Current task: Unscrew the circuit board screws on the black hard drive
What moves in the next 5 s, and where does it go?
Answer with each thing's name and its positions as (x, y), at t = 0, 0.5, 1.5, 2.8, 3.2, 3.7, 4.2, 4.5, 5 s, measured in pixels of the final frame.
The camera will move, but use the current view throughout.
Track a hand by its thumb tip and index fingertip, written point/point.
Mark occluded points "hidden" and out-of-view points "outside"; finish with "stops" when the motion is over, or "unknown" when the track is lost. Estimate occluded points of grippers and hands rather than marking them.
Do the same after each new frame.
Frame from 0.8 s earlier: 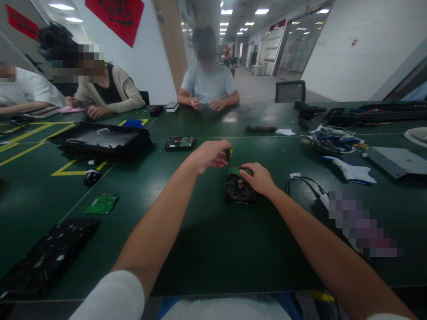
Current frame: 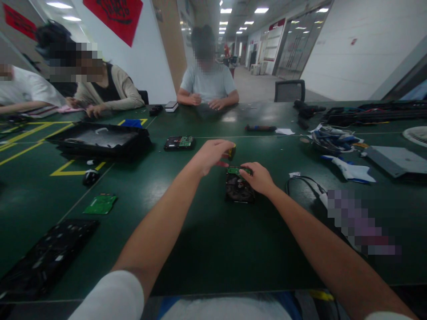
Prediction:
left hand: (235, 144)/(236, 149) (232, 139)/(235, 143) (228, 140)/(229, 142) (239, 141)/(239, 148) (237, 140)/(239, 140) (231, 147)/(233, 142) (232, 148)/(225, 143) (230, 146)/(230, 143) (235, 149)/(232, 142)

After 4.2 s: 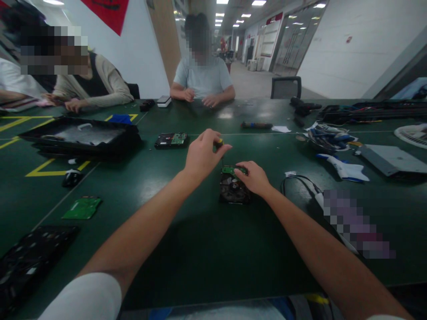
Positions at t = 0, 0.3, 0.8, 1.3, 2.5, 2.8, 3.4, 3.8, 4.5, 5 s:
left hand: (227, 146)/(219, 141) (224, 145)/(224, 141) (230, 148)/(227, 140) (220, 144)/(226, 135) (230, 149)/(222, 138) (227, 146)/(232, 138) (225, 147)/(226, 137) (222, 145)/(223, 138) stops

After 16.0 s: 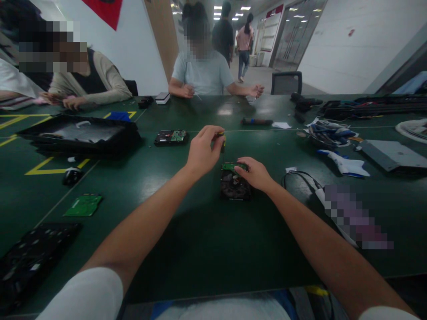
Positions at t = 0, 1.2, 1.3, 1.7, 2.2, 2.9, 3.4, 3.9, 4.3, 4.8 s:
left hand: (221, 138)/(225, 132) (226, 141)/(220, 134) (226, 140)/(221, 133) (218, 137)/(225, 128) (227, 147)/(230, 133) (227, 144)/(227, 134) (227, 145)/(229, 130) (226, 143)/(222, 133) (220, 140)/(227, 128) (227, 143)/(224, 131)

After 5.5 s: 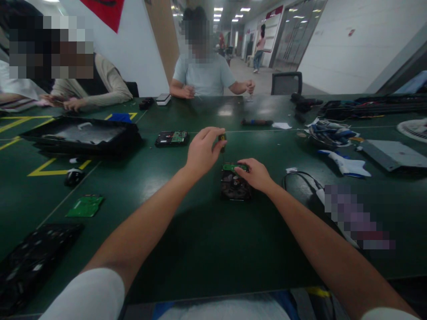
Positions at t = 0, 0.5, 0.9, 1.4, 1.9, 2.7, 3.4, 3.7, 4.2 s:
left hand: (222, 141)/(226, 132) (230, 148)/(224, 134) (223, 143)/(224, 132) (226, 143)/(226, 136) (227, 145)/(220, 133) (227, 145)/(225, 132) (226, 146)/(226, 132) stops

